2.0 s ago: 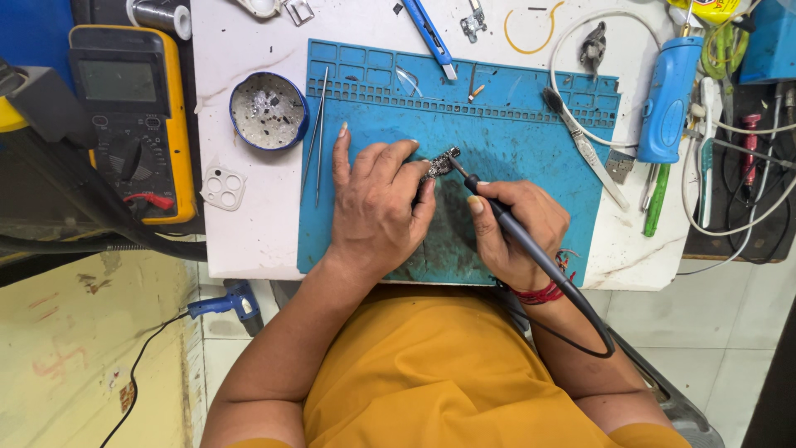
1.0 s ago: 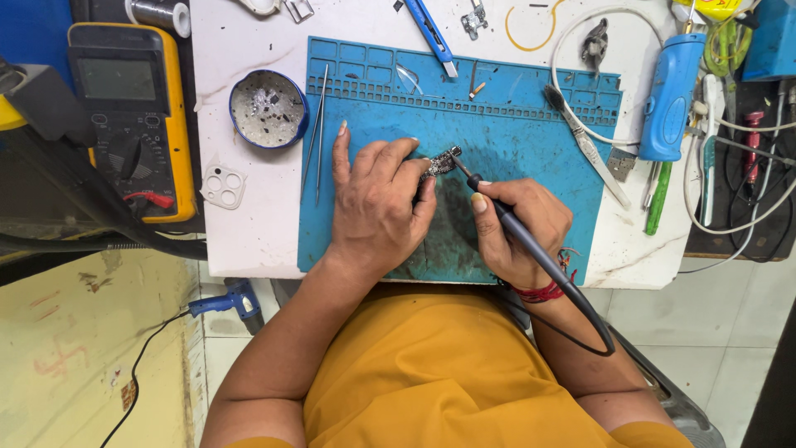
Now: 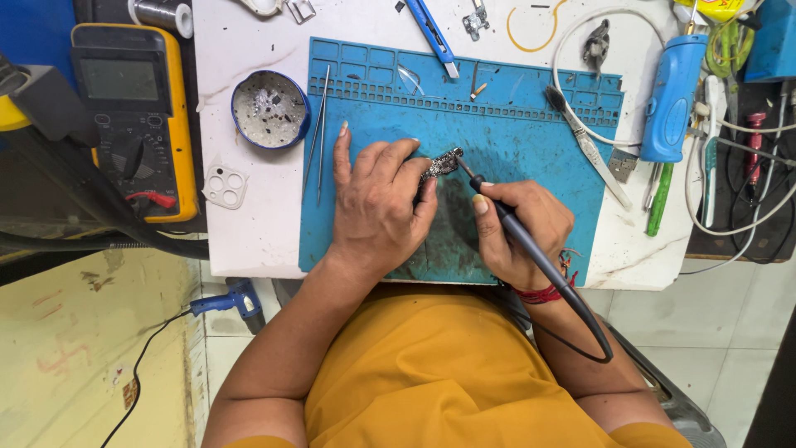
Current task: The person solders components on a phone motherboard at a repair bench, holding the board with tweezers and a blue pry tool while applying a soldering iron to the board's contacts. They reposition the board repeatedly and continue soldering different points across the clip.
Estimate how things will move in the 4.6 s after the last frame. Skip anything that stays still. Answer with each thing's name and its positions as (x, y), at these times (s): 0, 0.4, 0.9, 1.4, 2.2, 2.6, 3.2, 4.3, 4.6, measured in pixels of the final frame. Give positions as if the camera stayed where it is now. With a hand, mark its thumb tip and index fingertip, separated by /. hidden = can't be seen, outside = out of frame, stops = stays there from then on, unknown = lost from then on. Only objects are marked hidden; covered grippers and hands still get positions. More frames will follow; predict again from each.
right hand: (476, 195)/(488, 190) (473, 196)/(486, 192) (488, 194)/(496, 192) (468, 204)/(478, 196) (465, 204)/(477, 196) (461, 204)/(473, 194) (465, 203)/(484, 189) (454, 205)/(473, 192) (464, 204)/(479, 195)

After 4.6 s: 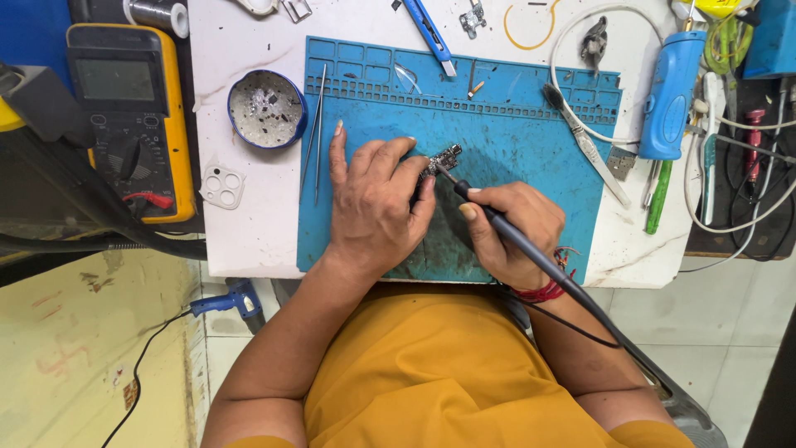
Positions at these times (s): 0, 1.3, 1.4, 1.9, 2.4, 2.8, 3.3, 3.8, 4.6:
phone motherboard: (432, 167) (449, 188) stops
left hand: (429, 184)/(423, 162) (456, 225)/(431, 124) (454, 224)/(434, 126) (453, 223)/(433, 126) (454, 225)/(433, 126) (452, 224)/(432, 127) (455, 222)/(424, 139) stops
right hand: (463, 202)/(478, 193) (483, 204)/(490, 200) (478, 204)/(486, 198) (468, 206)/(480, 199) (469, 206)/(478, 199) (471, 206)/(480, 199) (465, 206)/(476, 199) (472, 207)/(480, 201) (473, 208)/(480, 207)

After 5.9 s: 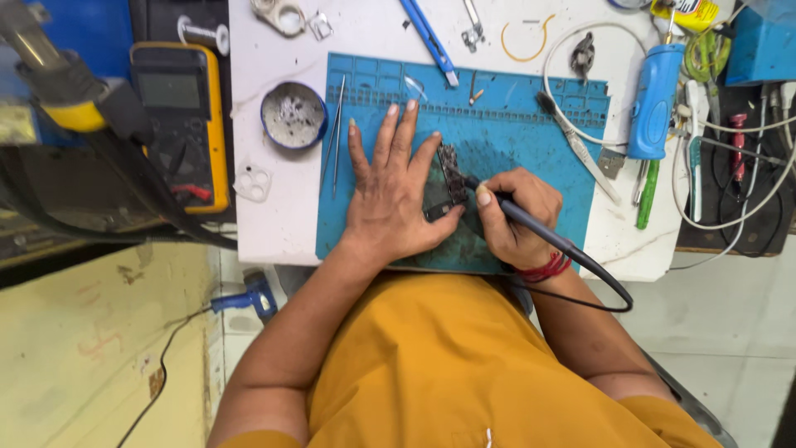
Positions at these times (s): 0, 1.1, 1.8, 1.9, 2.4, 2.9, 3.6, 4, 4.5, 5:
phone motherboard: (453, 178) (451, 177) (435, 169) stops
left hand: (458, 215)/(433, 137) (456, 211)/(432, 133) (432, 185)/(427, 163) stops

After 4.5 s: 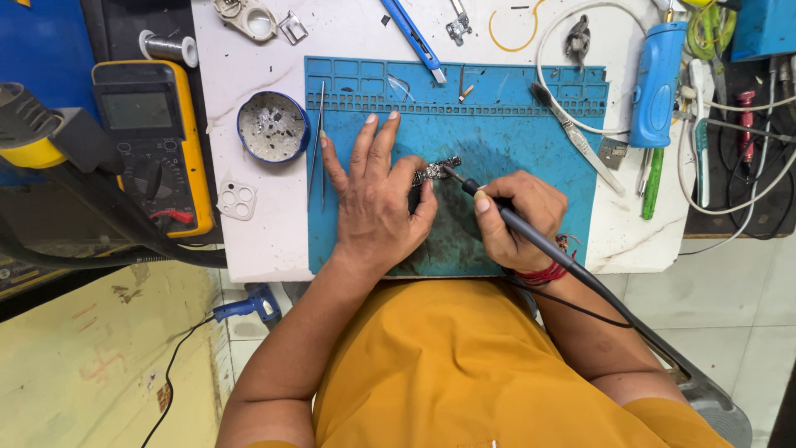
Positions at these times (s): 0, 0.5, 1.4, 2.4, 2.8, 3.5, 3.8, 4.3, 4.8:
metal tweezers: (318, 143) (318, 143) (318, 143) (347, 177) (376, 168) stops
left hand: (429, 188)/(417, 171) (428, 187)/(417, 168) (346, 182)/(310, 169) (389, 181)/(377, 167) (407, 172)/(401, 161) stops
right hand: (479, 191)/(488, 194) (475, 192)/(484, 195) (493, 189)/(502, 186) (485, 200)/(496, 212) (482, 188)/(491, 195) (463, 199)/(477, 190) stops

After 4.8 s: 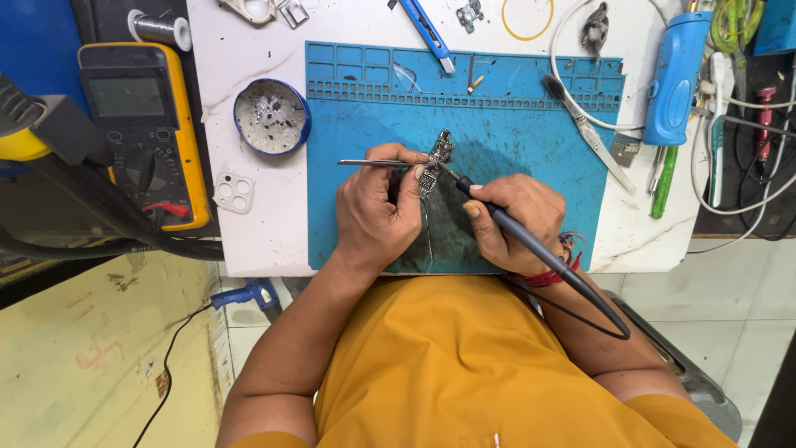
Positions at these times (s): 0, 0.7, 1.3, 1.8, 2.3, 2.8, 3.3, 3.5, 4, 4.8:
right hand: (466, 198)/(482, 192) (464, 198)/(480, 190) (463, 198)/(478, 188) (481, 190)/(496, 181) (468, 202)/(480, 195) (470, 202)/(478, 195) (471, 200)/(479, 195) (467, 200)/(475, 193) stops

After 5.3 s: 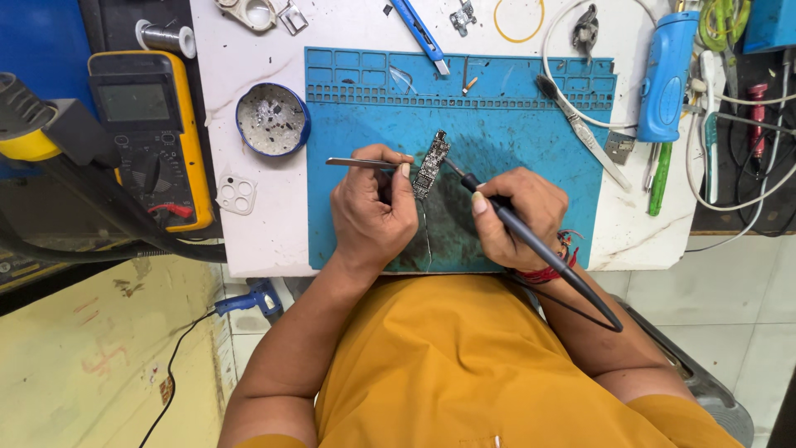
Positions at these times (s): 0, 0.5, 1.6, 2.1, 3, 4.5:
right hand: (476, 193)/(487, 192) (477, 187)/(487, 185) (463, 203)/(469, 194) (463, 205)/(469, 197) (467, 204)/(471, 197) (456, 207)/(470, 197)

